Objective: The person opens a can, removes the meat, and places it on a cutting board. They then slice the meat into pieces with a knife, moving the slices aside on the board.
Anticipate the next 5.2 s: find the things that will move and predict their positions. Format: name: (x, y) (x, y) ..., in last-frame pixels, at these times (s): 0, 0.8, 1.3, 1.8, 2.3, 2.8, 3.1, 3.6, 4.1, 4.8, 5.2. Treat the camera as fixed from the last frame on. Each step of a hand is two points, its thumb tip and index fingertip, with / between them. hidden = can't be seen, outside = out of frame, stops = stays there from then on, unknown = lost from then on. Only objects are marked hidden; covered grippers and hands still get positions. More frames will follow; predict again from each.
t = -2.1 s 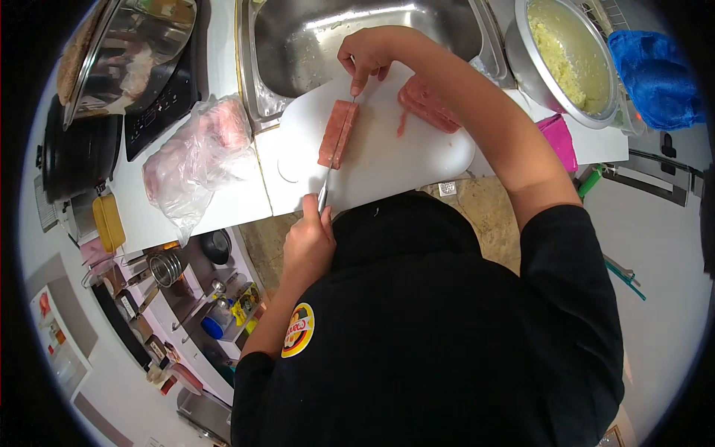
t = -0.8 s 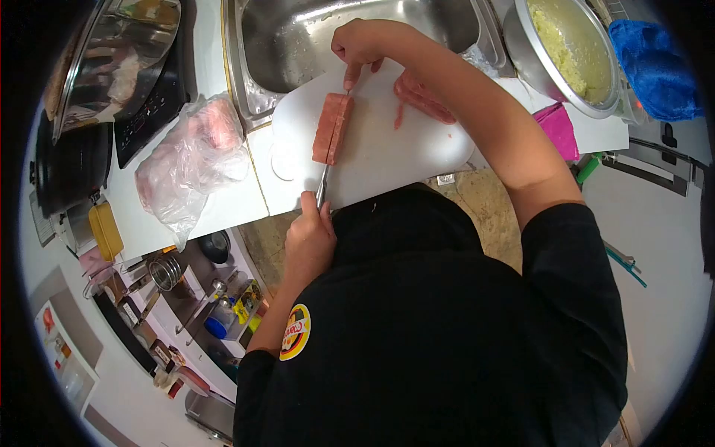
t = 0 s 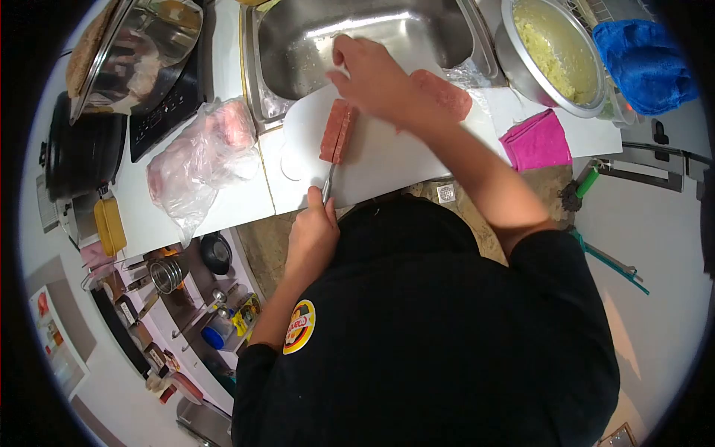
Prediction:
pink luncheon meat slice: (346, 134) (350, 131) (353, 132) (362, 140) (437, 102) (427, 98) stops
right hand: (325, 78)/(342, 58) (337, 131)/(357, 102) (341, 132)/(356, 106) (362, 130)/(363, 103) (432, 91)/(423, 56) (413, 70)/(413, 41) (332, 86)/(343, 73) (342, 95)/(351, 80) stops

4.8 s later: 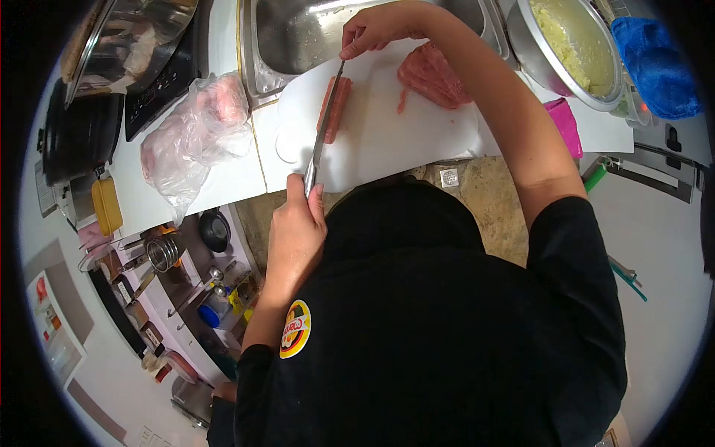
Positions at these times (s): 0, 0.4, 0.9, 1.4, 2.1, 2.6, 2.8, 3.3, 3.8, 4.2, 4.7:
left hand: (318, 186)/(304, 187) (317, 187)/(305, 188) (318, 186)/(304, 188) (316, 186)/(303, 188) (316, 184)/(303, 186) (319, 181)/(306, 185) (320, 181)/(307, 183) (322, 180)/(308, 183) (324, 178)/(311, 180) (325, 177)/(311, 177) (326, 176)/(313, 175)

